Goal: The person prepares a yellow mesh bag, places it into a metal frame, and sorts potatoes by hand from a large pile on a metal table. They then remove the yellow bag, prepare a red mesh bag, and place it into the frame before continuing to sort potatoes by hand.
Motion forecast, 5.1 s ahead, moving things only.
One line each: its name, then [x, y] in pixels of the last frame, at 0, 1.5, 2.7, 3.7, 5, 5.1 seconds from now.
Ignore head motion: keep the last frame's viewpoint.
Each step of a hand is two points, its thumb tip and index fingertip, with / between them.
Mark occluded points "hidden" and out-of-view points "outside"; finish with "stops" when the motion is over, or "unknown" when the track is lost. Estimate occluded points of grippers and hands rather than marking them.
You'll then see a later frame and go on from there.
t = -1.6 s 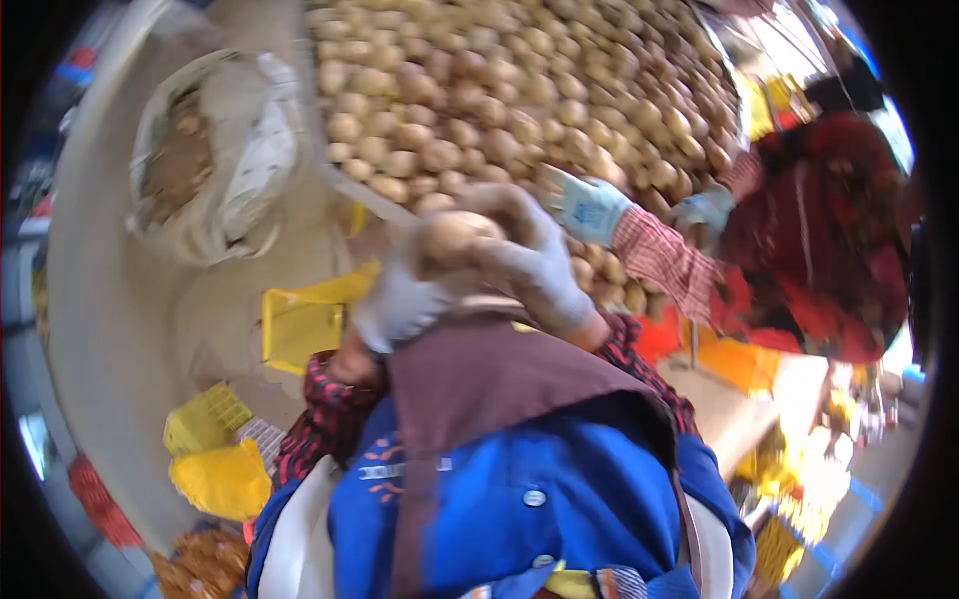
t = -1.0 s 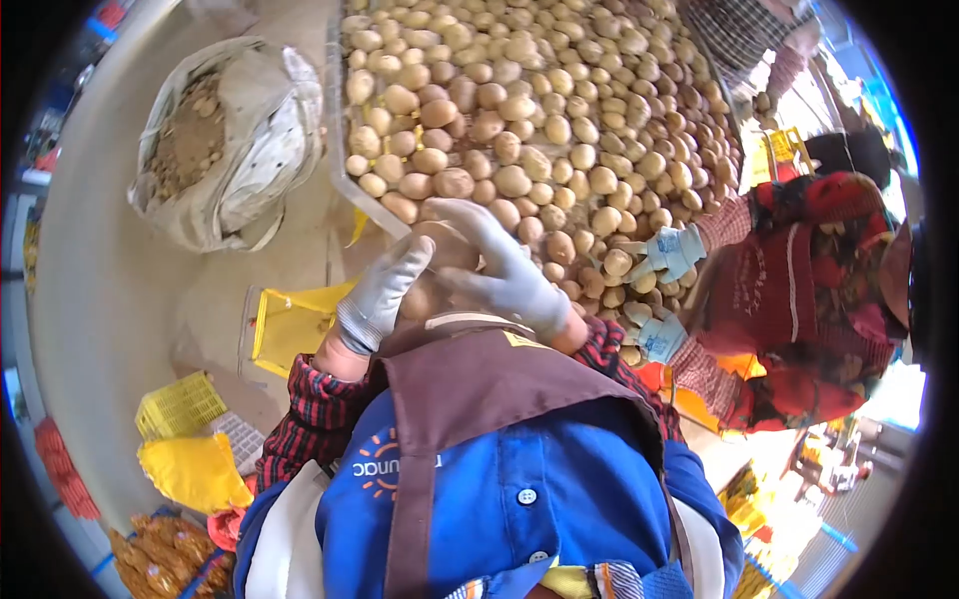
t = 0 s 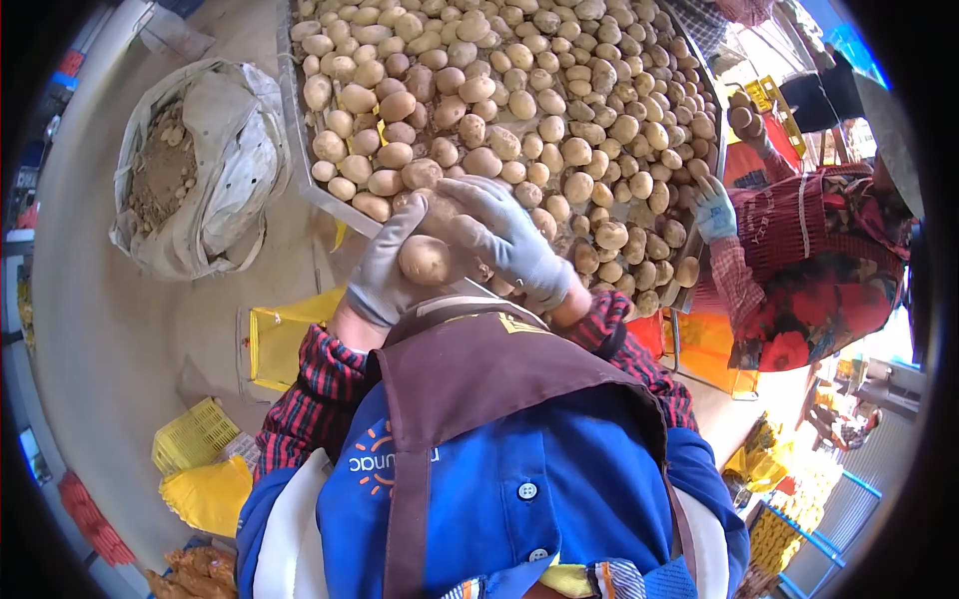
large oblong brown potato: [442, 216] [312, 253] [373, 207] [290, 342] hidden hidden
small round potato: [426, 261] [407, 238] [366, 275] [306, 372] hidden hidden
left hand: [405, 197]/[453, 196] [272, 237]/[311, 226] [365, 229]/[366, 196] [279, 350]/[281, 334] [344, 360]/[339, 363] [349, 370]/[344, 373]
right hand: [468, 223]/[451, 185] [435, 227]/[396, 214] [378, 224]/[369, 189] [410, 236]/[401, 232] [418, 268]/[406, 230] [427, 271]/[414, 231]

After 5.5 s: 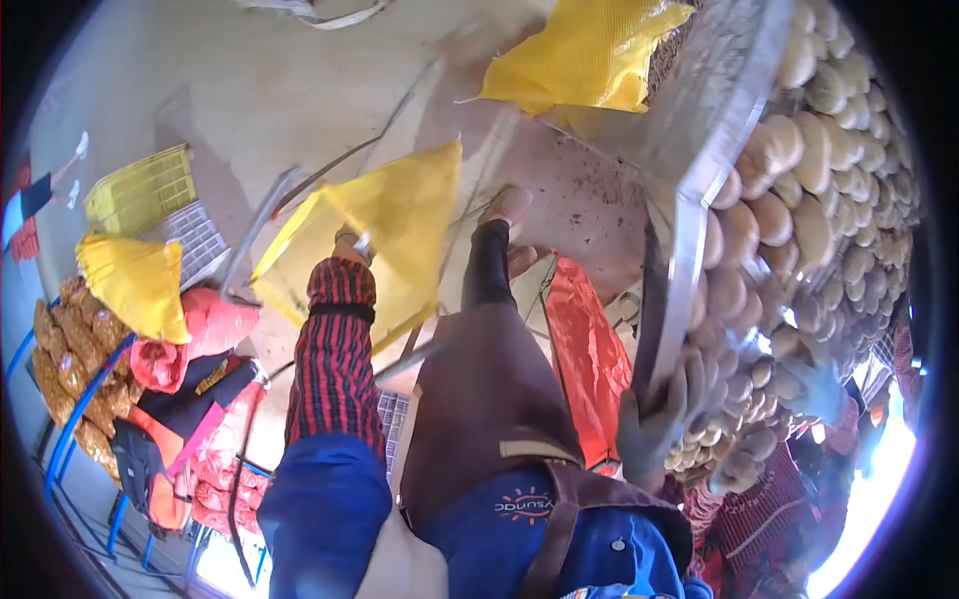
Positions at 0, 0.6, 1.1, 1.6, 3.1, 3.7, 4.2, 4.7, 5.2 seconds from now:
large round tan potato: hidden hidden hidden hidden hidden hidden hidden [787, 477] [762, 529]
rough brown potato: hidden hidden hidden hidden hidden [844, 304] [841, 308] [849, 478] [811, 512]
left hand: [374, 242]/[369, 231] [252, 462]/[243, 393] [367, 419]/[369, 360] [760, 401]/[769, 378] [872, 228]/[878, 188] unknown
right hand: [633, 391]/[679, 363] [635, 403]/[682, 381] [635, 404]/[682, 377] [725, 425]/[771, 410] [868, 237]/[886, 229] [831, 297]/[857, 292] [826, 311]/[862, 290] [826, 495]/[877, 452] [799, 538]/[833, 499]

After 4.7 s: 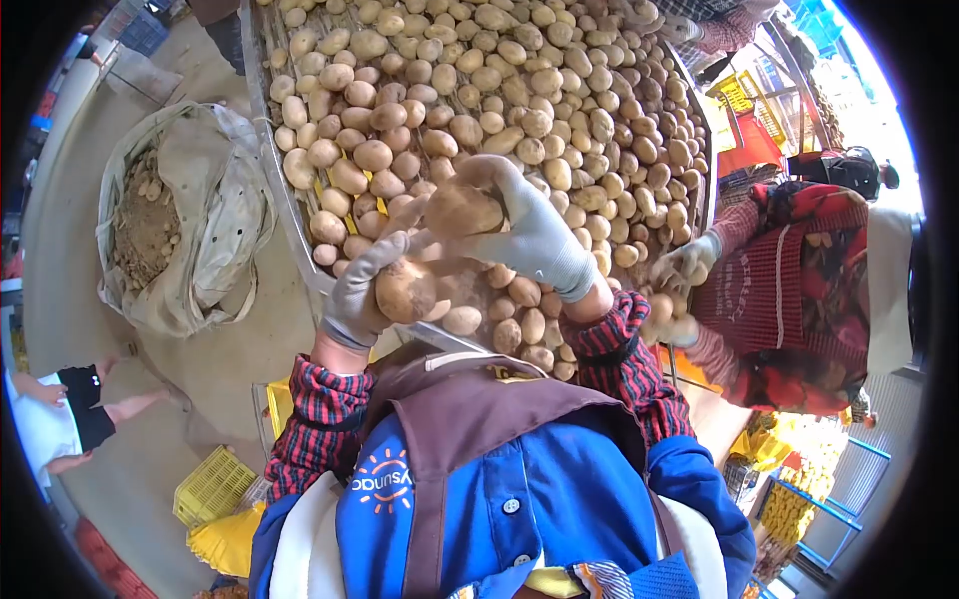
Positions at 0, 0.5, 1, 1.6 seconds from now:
large round tan potato: [406, 291] [412, 325] [385, 378] [311, 443]
rough brown potato: [462, 211] [425, 276] [381, 317] [305, 405]
left hand: [387, 234]/[418, 223] [380, 271]/[431, 264] [357, 347]/[397, 321] [283, 409]/[303, 392]
right hand: [461, 244]/[458, 166] [445, 291]/[440, 244] [384, 398]/[368, 349] [549, 303]/[544, 280]

